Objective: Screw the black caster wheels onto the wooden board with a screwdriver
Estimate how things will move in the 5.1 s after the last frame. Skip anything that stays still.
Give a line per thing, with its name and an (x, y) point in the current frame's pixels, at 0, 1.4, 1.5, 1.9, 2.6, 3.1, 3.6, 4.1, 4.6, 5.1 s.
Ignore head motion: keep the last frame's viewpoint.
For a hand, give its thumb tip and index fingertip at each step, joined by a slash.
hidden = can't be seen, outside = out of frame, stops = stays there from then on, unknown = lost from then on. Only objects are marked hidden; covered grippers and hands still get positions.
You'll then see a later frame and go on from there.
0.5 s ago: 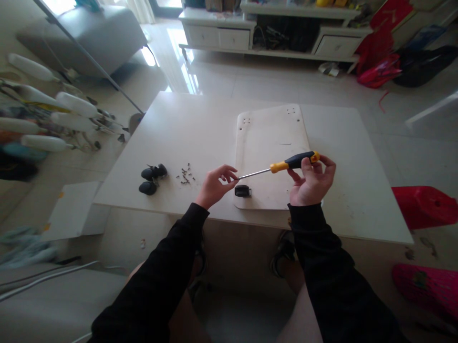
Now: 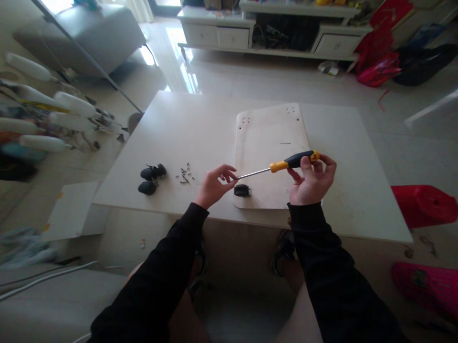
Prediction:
yellow and black screwdriver: (286, 164) (288, 163) (293, 163) (279, 167) (270, 169) (264, 169) (259, 169) (253, 170) (257, 170) (259, 172)
small metal screw: (238, 178) (238, 177) (243, 174) (251, 189) (250, 190) (250, 190) (249, 191) hidden hidden hidden
left hand: (237, 180)/(236, 173) (236, 181)/(240, 170) (236, 181)/(239, 168) (241, 190)/(243, 181) (241, 188)/(243, 180) (242, 189)/(245, 181) (243, 186)/(245, 178) (256, 181)/(250, 176) (257, 184)/(255, 176) (258, 183)/(255, 176)
right hand: (302, 157)/(318, 157) (299, 158)/(322, 154) (303, 157)/(327, 153) (276, 168)/(302, 151) (267, 172)/(287, 153) (262, 175)/(278, 152) (256, 176)/(266, 155) (251, 176)/(255, 158) (253, 177)/(257, 160) (247, 179)/(261, 155)

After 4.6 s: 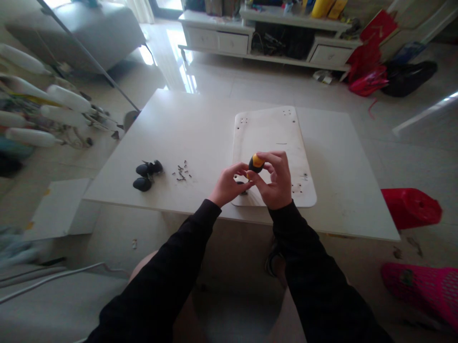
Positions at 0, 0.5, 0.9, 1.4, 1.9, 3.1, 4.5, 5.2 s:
right hand: (250, 172)/(255, 155) (244, 174)/(258, 150) (250, 172)/(260, 145) (247, 174)/(253, 151) (245, 175)/(252, 153) (242, 175)/(248, 158) stops

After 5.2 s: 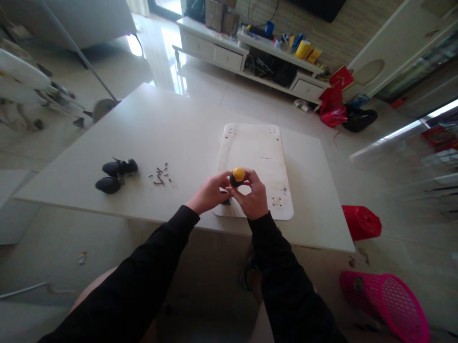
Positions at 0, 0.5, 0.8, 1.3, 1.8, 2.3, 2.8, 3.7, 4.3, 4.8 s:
yellow and black screwdriver: (235, 180) (236, 180) (238, 180) (272, 169) (278, 170) (281, 170) (281, 172) (275, 188) stops
small metal screw: hidden hidden hidden hidden hidden hidden (194, 179) (221, 190) (223, 192) (223, 194)
left hand: (231, 193)/(238, 180) (228, 196)/(238, 181) (215, 183)/(220, 175) (208, 183)/(210, 179) (161, 184)/(163, 180) (172, 187)/(175, 187) (196, 179)/(193, 175) (226, 197)/(220, 185) (227, 198)/(220, 187) (225, 199)/(222, 189)
right hand: (227, 187)/(235, 171) (228, 187)/(236, 172) (231, 186)/(241, 173) (259, 170)/(282, 164) (274, 167)/(290, 168) (276, 167)/(291, 169) (278, 170)/(290, 170) (276, 186)/(286, 181) (277, 187)/(289, 183) (273, 187)/(283, 186)

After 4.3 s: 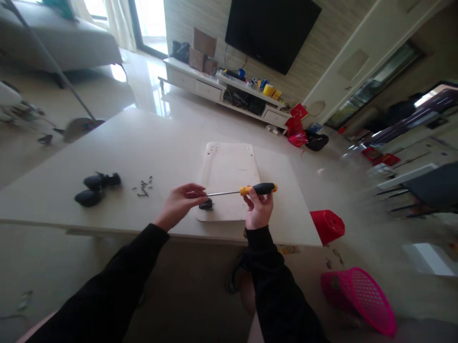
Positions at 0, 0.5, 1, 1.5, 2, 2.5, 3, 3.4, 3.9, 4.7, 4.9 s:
yellow and black screwdriver: (250, 191) (249, 192) (251, 190) (243, 189) (221, 194) (218, 193) (213, 190) stops
small metal screw: (206, 195) (207, 198) (208, 193) (209, 207) (203, 209) (203, 209) (203, 209) hidden hidden hidden hidden
left hand: (210, 199)/(203, 192) (208, 202)/(206, 194) (203, 207)/(199, 203) (200, 207)/(203, 203) (202, 207)/(208, 199) (202, 207)/(208, 199) (201, 207)/(211, 199) (206, 206)/(211, 198) (211, 201)/(212, 200) (210, 201)/(213, 192) (212, 204)/(213, 195)
right hand: (249, 187)/(259, 185) (246, 188)/(256, 188) (250, 183)/(259, 187) (236, 189)/(254, 183) (213, 200)/(225, 183) (210, 199)/(221, 180) (206, 198)/(218, 177) (202, 197)/(212, 182) (206, 195)/(214, 177) (207, 194)/(215, 178) (201, 196)/(215, 181)

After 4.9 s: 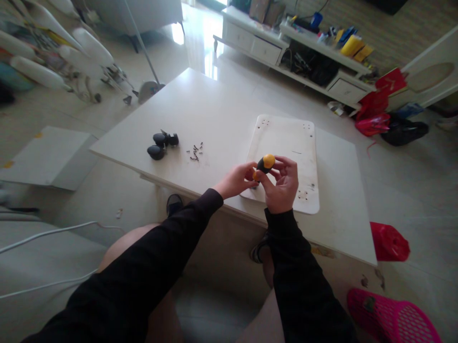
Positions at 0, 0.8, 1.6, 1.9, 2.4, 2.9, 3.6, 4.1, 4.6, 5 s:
yellow and black screwdriver: (263, 167) (264, 168) (267, 171) (266, 171) (271, 173) (263, 168) (265, 169) (267, 169) (265, 168) (279, 167)
left hand: (259, 182)/(262, 173) (257, 180)/(262, 175) (258, 183)/(261, 177) (258, 183)/(261, 175) (254, 182)/(262, 177) (256, 180)/(261, 175) (256, 181)/(260, 178) (256, 181)/(262, 175) (255, 183)/(262, 171) (238, 180)/(250, 168)
right hand: (255, 171)/(274, 158) (261, 172)/(274, 155) (256, 171)/(273, 161) (257, 174)/(271, 157) (263, 172)/(274, 155) (258, 172)/(271, 154) (255, 171)/(272, 154) (258, 174)/(273, 155) (259, 175)/(274, 156) (275, 168)/(300, 154)

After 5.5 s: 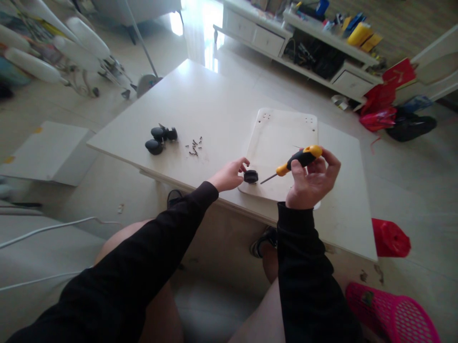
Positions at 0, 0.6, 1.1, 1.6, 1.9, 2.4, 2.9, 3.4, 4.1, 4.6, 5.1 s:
yellow and black screwdriver: (293, 164) (299, 164) (331, 167) (328, 160) (340, 167) (345, 171) (342, 169) (322, 172) (315, 170) (312, 173) (321, 175)
pale wooden board: (283, 152) (283, 152) (290, 155) stops
black caster wheel: (250, 176) (284, 199) stops
small metal screw: hidden hidden hidden hidden hidden hidden (228, 155) (260, 174) (260, 172) (260, 173) (268, 176)
left hand: (237, 179)/(250, 168) (238, 185)/(243, 175) (255, 211)/(257, 195) (274, 221)/(277, 203) (212, 160)/(215, 159) (194, 156)/(196, 158) (227, 156)/(227, 157) (259, 173)/(257, 173) (261, 174)/(260, 171) (260, 175)/(261, 170) (266, 180)/(267, 177)
right hand: (290, 162)/(317, 150) (295, 163)/(323, 153) (337, 166)/(373, 161) (336, 161)/(368, 159) (348, 167)/(379, 167) (353, 170)/(382, 170) (354, 167)/(377, 170) (340, 168)/(352, 173) (332, 166)/(343, 172) (332, 164)/(334, 174) (342, 168)/(347, 176)

